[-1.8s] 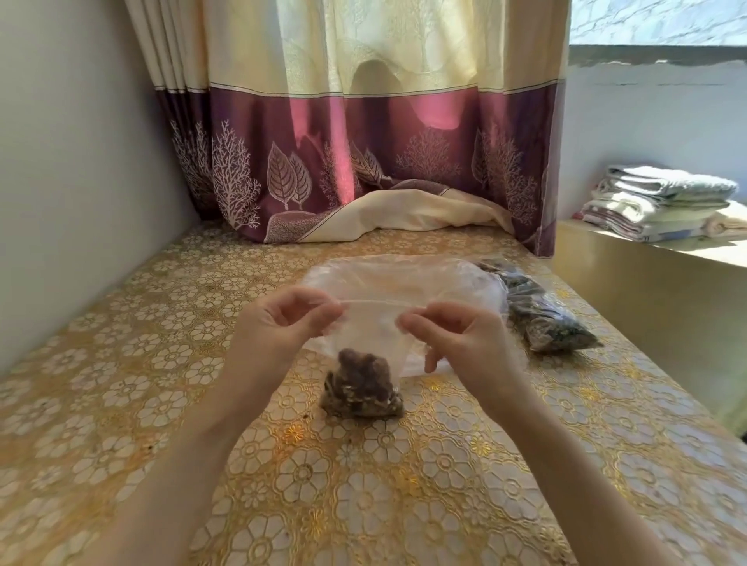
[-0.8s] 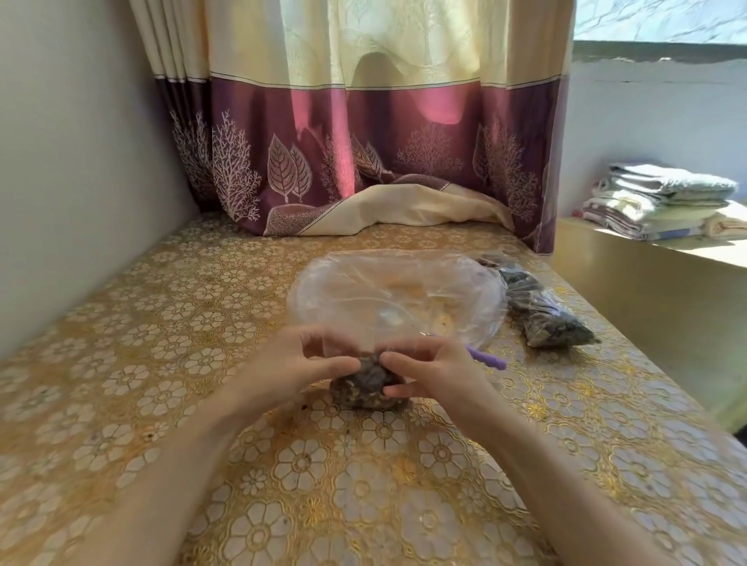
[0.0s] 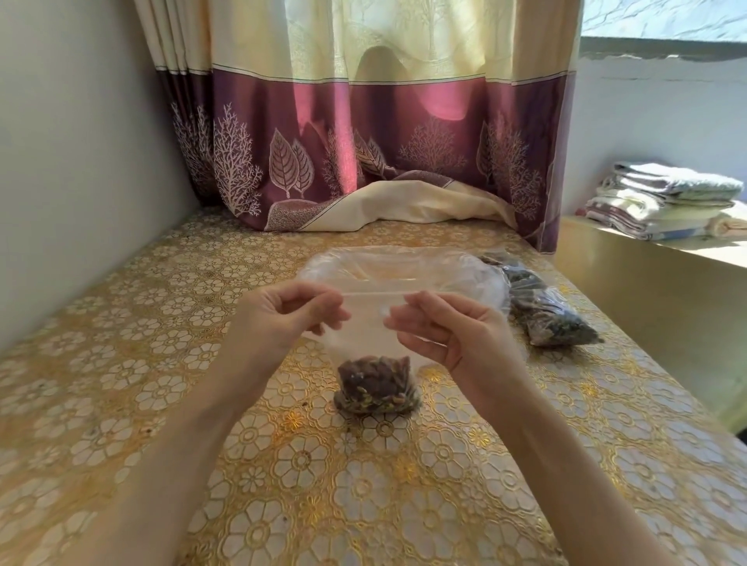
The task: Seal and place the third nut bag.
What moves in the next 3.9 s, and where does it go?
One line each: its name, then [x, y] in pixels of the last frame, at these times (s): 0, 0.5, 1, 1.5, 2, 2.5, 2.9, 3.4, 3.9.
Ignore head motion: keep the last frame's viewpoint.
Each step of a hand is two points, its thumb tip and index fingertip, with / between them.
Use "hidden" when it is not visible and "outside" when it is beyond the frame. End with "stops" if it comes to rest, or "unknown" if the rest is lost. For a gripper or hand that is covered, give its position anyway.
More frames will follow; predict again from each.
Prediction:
half-filled clear zip bag of nuts: [375, 362] [378, 360] [382, 363] [383, 365] [384, 367] [383, 370] [383, 370] [385, 372] [409, 359]
left hand: [339, 301]/[347, 299] [332, 303]/[334, 301] [347, 303]/[349, 306] [359, 307]/[360, 312] [366, 312]/[371, 313] [373, 314]/[380, 317] [381, 320]/[386, 320] [396, 327]/[388, 323] [421, 398]/[406, 340]
right hand: [422, 297]/[400, 299] [424, 295]/[420, 298] [415, 297]/[414, 300] [404, 303]/[404, 302] [397, 311]/[396, 311] [392, 313]/[389, 309] [387, 315]/[386, 314] [388, 318]/[388, 322] [466, 267]/[445, 283]

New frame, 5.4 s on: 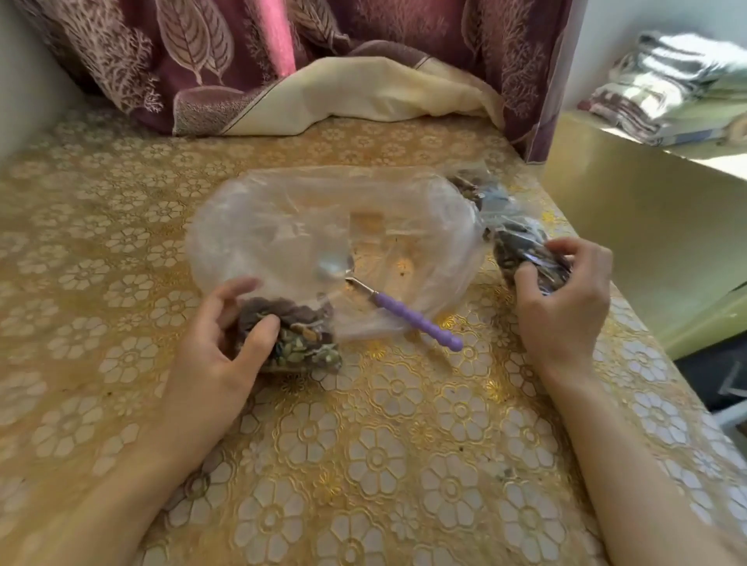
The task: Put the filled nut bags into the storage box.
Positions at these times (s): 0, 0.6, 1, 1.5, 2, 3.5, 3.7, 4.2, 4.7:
half-filled clear zip bag of nuts: [292, 313] [292, 298] [240, 289] outside hidden hidden hidden hidden hidden
full clear zip bag of nuts: [529, 257] [613, 237] outside hidden hidden hidden hidden hidden hidden
left hand: [279, 317]/[266, 283] [273, 297]/[274, 278] [187, 291]/[231, 256] outside unknown
right hand: [530, 265]/[546, 246] [600, 275]/[630, 245] unknown

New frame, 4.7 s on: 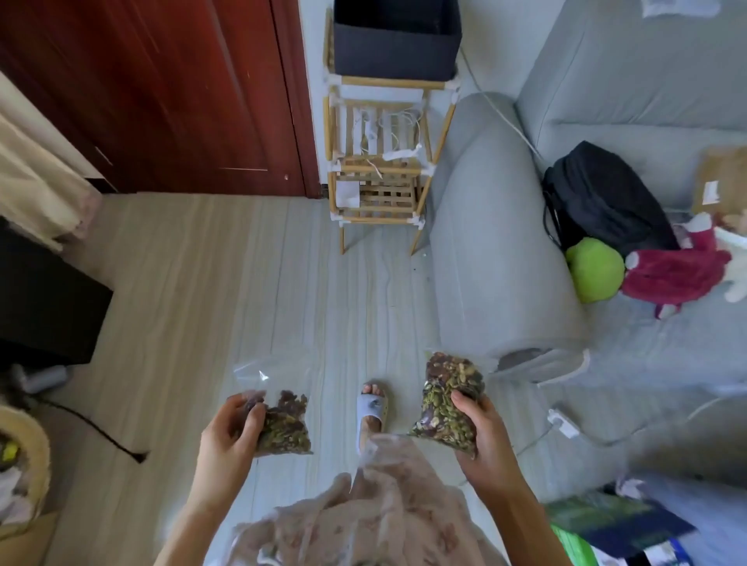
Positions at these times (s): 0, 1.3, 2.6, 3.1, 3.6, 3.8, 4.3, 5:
half-filled clear zip bag of nuts: [275, 408] outside [364, 21] [364, 21] hidden hidden hidden hidden
full clear zip bag of nuts: [449, 400] outside [395, 38] [395, 38] hidden hidden hidden hidden
left hand: [260, 405]/[267, 399] outside [316, 8]/[325, 3] [331, 160]/[331, 147] [430, 227]/[422, 217] [420, 269]/[410, 259] [301, 421]/[288, 405] outside
right hand: [447, 418]/[446, 384] outside/[427, 0] outside [332, 64]/[328, 72] [321, 140]/[327, 146] [301, 186]/[308, 190] [204, 296]/[214, 302] outside

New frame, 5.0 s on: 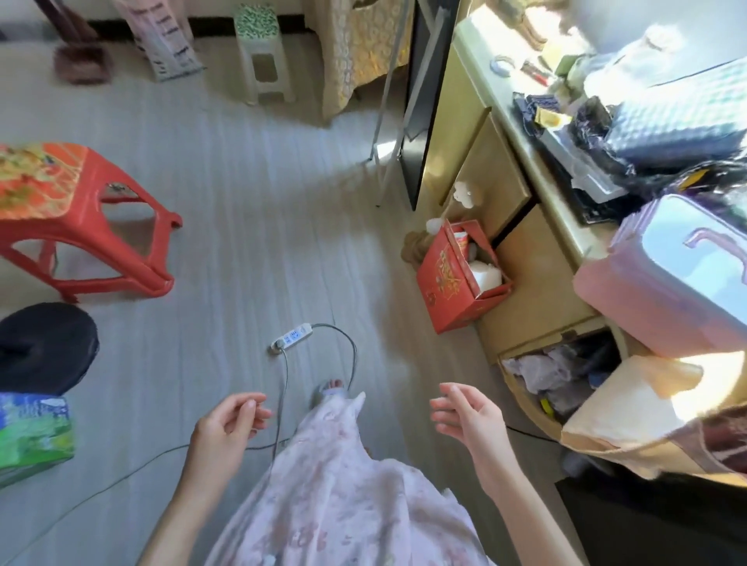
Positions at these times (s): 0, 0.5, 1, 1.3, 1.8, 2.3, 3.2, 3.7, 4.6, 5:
left hand: [251, 401]/[267, 401] [258, 218]/[270, 214] [256, 111]/[265, 106] [236, 60]/[245, 56] outside outside outside outside outside outside
right hand: [448, 388]/[436, 390] [403, 220]/[396, 223] [371, 102]/[365, 105] [358, 37]/[352, 40] outside outside outside outside outside outside

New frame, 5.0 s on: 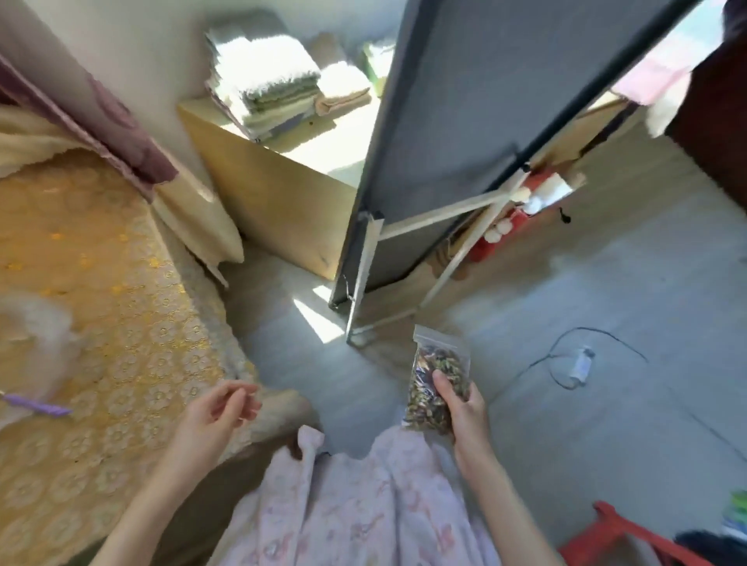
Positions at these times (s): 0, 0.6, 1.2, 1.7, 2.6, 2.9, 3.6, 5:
full clear zip bag of nuts: [437, 382] [657, 432] [723, 365] outside outside outside outside outside
left hand: [245, 396]/[260, 392] [528, 328]/[536, 335] [630, 234]/[639, 242] outside outside outside outside outside
right hand: [430, 374]/[436, 373] [661, 415]/[657, 423] [738, 357]/[726, 368] outside outside outside outside outside

